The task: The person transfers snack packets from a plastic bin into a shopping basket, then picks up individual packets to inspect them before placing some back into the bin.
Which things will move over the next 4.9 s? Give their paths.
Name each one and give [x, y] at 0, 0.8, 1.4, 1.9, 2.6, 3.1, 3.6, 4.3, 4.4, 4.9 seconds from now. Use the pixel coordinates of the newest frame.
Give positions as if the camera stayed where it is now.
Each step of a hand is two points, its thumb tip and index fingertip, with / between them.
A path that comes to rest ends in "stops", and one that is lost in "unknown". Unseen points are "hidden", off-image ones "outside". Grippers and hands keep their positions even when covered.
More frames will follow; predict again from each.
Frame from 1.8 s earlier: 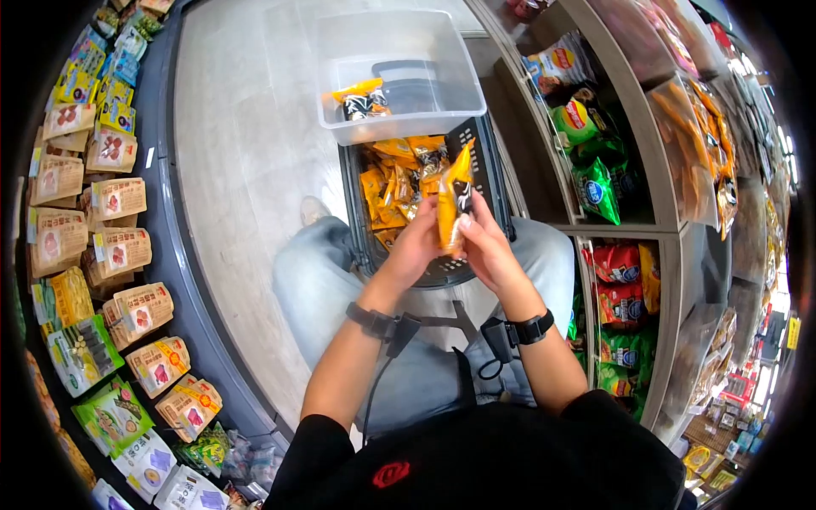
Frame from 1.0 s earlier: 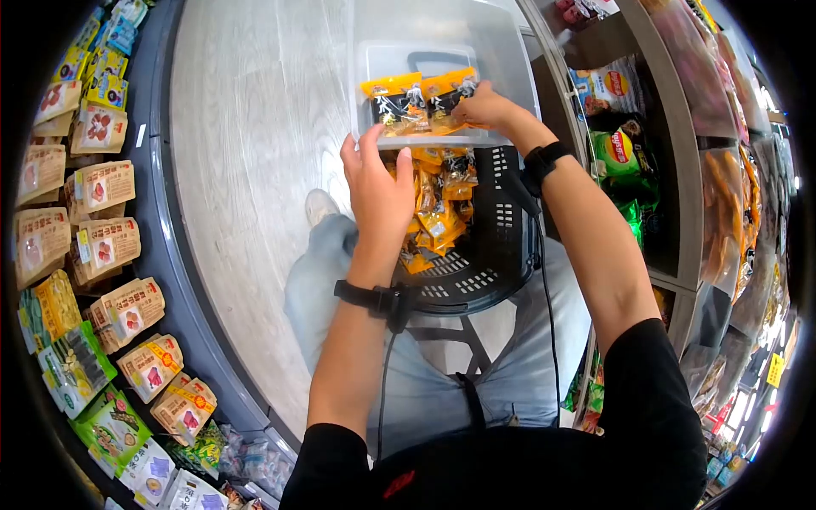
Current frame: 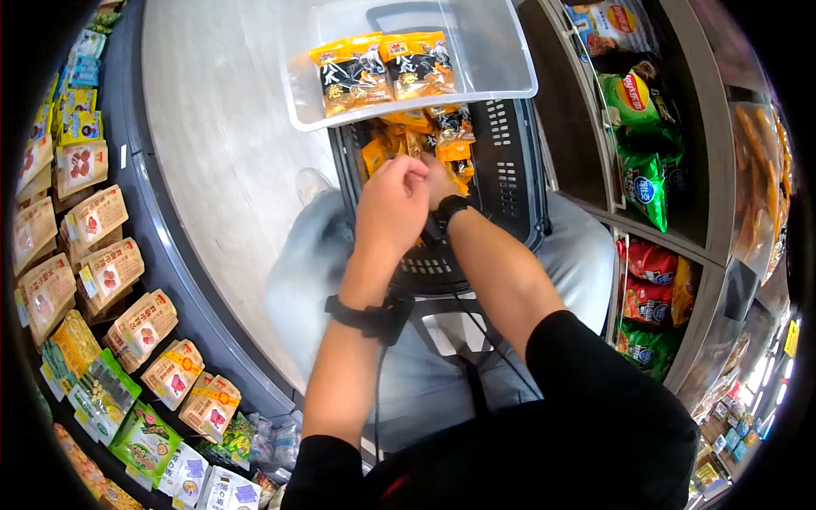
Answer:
orange and black snack packet: hidden [469, 206] [454, 241] [447, 227] [507, 124] [357, 64] stops
left hand: [418, 171]/[419, 167] [455, 204]/[445, 180] [361, 230]/[494, 183] [385, 206]/[455, 156] [423, 179]/[402, 125] [319, 158]/[288, 126] [280, 346]/[286, 345] [400, 406]/[390, 407] [408, 404]/[399, 405] [366, 362]/[363, 354]
right hand: [407, 163]/[407, 158] [486, 239]/[495, 203] [456, 330]/[464, 325] [469, 294]/[474, 275] [519, 146]/[536, 98] [374, 51]/[391, 28] [673, 292]/[663, 300] [552, 335]/[543, 338] [562, 326]/[554, 329] [594, 287]/[584, 284]

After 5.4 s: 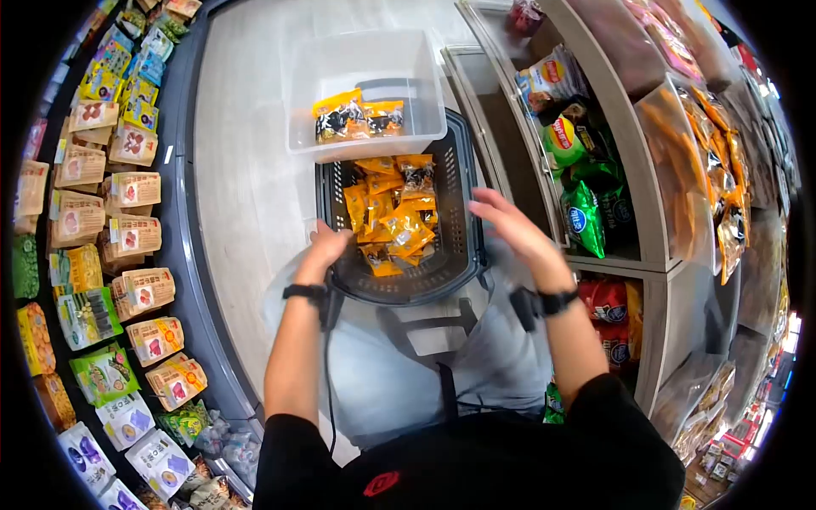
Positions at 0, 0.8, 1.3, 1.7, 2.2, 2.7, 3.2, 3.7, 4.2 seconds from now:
orange and black snack packet: [407, 229] [407, 229] [407, 221] [401, 211] [409, 177] [420, 180] [374, 99] [374, 118] [378, 119]
left hand: [349, 230]/[319, 217] [381, 202]/[373, 192] [371, 186]/[364, 187] [396, 186]/[383, 178] [390, 175]/[391, 168] [388, 173]/[395, 167] [369, 159]/[385, 158] [307, 165]/[283, 149] [307, 166]/[294, 151]
right hand: [473, 201]/[472, 190] [408, 210]/[421, 191] [396, 233]/[421, 205] [428, 218]/[405, 171] [430, 192]/[431, 135] [439, 187]/[443, 128] [379, 104]/[396, 79] [375, 112]/[381, 112] [380, 164]/[372, 169]

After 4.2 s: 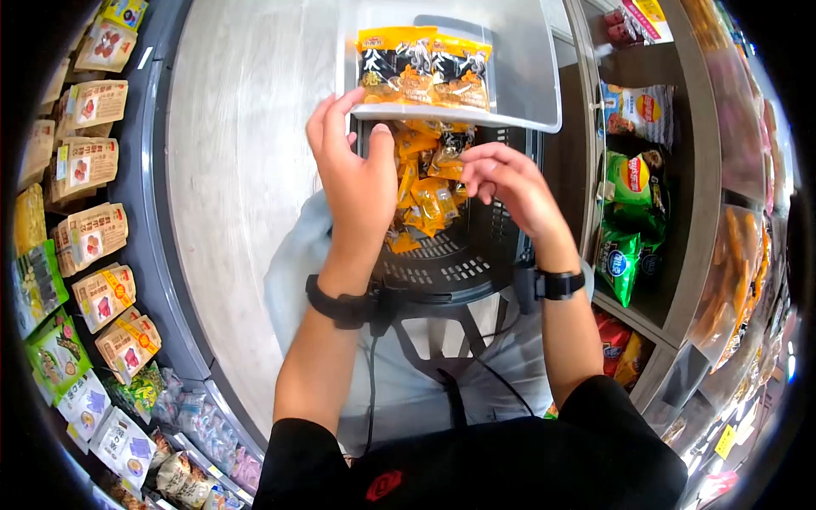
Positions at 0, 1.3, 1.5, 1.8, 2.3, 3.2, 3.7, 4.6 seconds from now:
orange and black snack packet: hidden hidden hidden hidden [474, 175] [539, 221] [535, 221] [583, 186]
left hand: [376, 124]/[360, 91] [405, 175]/[406, 169] [408, 173]/[407, 167] [406, 172]/[401, 167] [503, 199]/[463, 144] [482, 197]/[485, 170] [480, 193]/[488, 163] [477, 191]/[486, 166]
right hand: [487, 158]/[466, 157] [385, 183]/[410, 161] [377, 198]/[399, 170] [392, 187]/[404, 177] [476, 221]/[486, 190] [561, 229]/[570, 184] [569, 197]/[560, 184] [622, 205]/[625, 184]

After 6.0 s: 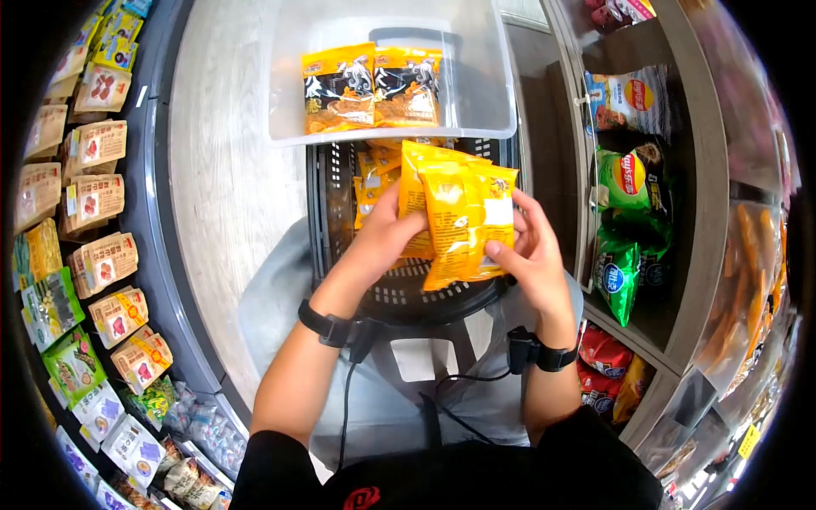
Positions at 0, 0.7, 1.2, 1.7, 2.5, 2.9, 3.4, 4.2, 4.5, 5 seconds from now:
orange and black snack packet: [469, 222] [307, 34] [324, 82] stops
orange and black snack packet: [427, 185] [410, 214] [421, 191] [445, 210] [407, 83] stops
orange and black snack packet: hidden hidden hidden hidden hidden hidden hidden hidden [412, 214] [425, 435]
orange and black snack packet: hidden hidden hidden hidden hidden [397, 173] [430, 171] [436, 175] [450, 245] [475, 423]
left hand: [431, 207]/[437, 177] [402, 226]/[387, 182] [395, 214]/[397, 175] [390, 200]/[441, 207] [394, 189]/[417, 191] [356, 206]/[347, 194] [385, 206]/[373, 198] [396, 209]/[381, 198] [427, 238]/[390, 205] [425, 410]/[451, 384]
right hand: [488, 241]/[505, 185] [282, 73]/[274, 62] [375, 85]/[369, 60] [445, 204]/[432, 139] [403, 32]/[399, 15] [404, 211]/[399, 219] [441, 169]/[436, 181] [440, 171]/[452, 173] [444, 251]/[467, 243] [444, 469]/[476, 478]

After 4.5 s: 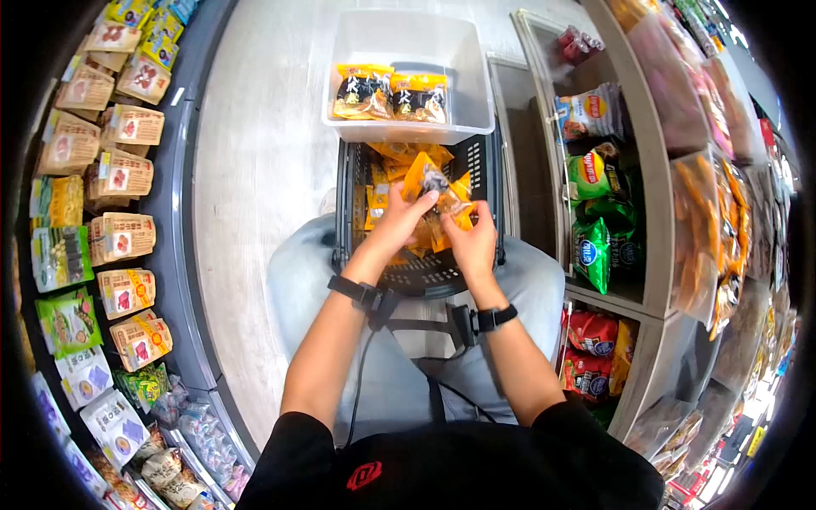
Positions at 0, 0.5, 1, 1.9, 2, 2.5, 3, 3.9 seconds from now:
orange and black snack packet: [423, 182] [440, 306] [417, 351] [433, 363] [434, 362] [457, 370] [464, 371] [431, 356]
orange and black snack packet: [450, 208] [479, 312] [476, 363] [504, 335] [505, 335] [506, 325] [512, 324] [520, 339]
left hand: [435, 189]/[406, 181] [439, 293]/[458, 274] [420, 368]/[430, 315] [432, 376]/[426, 327] [438, 376]/[428, 327] [468, 384]/[459, 335] [479, 388]/[468, 333] [448, 369]/[425, 329]
right hand: [446, 212]/[462, 207] [457, 360]/[487, 349] [453, 396]/[504, 348] [516, 346]/[518, 304] [521, 342]/[531, 299] [503, 342]/[500, 336] [507, 341]/[507, 338] [525, 355]/[551, 314]

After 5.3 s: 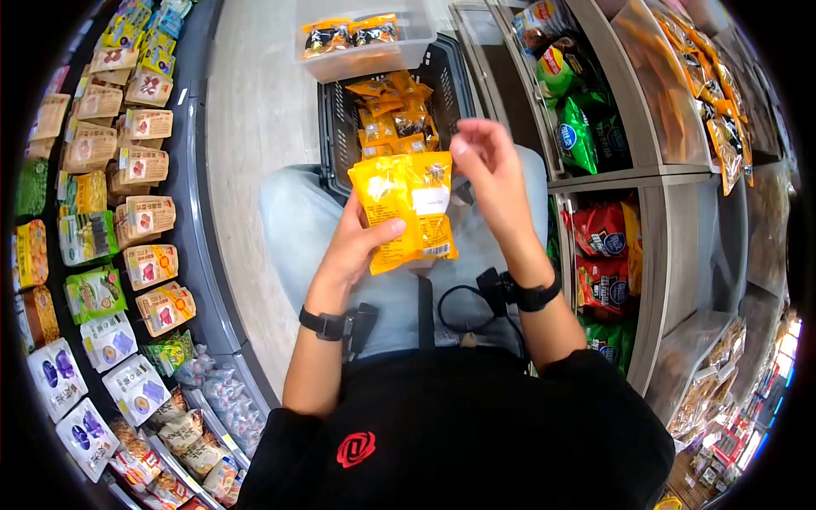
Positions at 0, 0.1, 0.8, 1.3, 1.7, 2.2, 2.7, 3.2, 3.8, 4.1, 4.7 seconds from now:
orange and black snack packet: hidden hidden [432, 172] [438, 186] [444, 198] [438, 193] [421, 114] [367, 78] [363, 74] [373, 78] [386, 85]
orange and black snack packet: [405, 210] [401, 204] [392, 183] [395, 195] [398, 205] [394, 202] [379, 127] outside [323, 2] [322, 19] [324, 18]
left hand: [403, 220]/[389, 173] [397, 212]/[381, 170] [368, 165]/[381, 148] unknown
right hand: [449, 145]/[458, 123] [429, 175]/[437, 144] [463, 155]/[481, 94] unknown

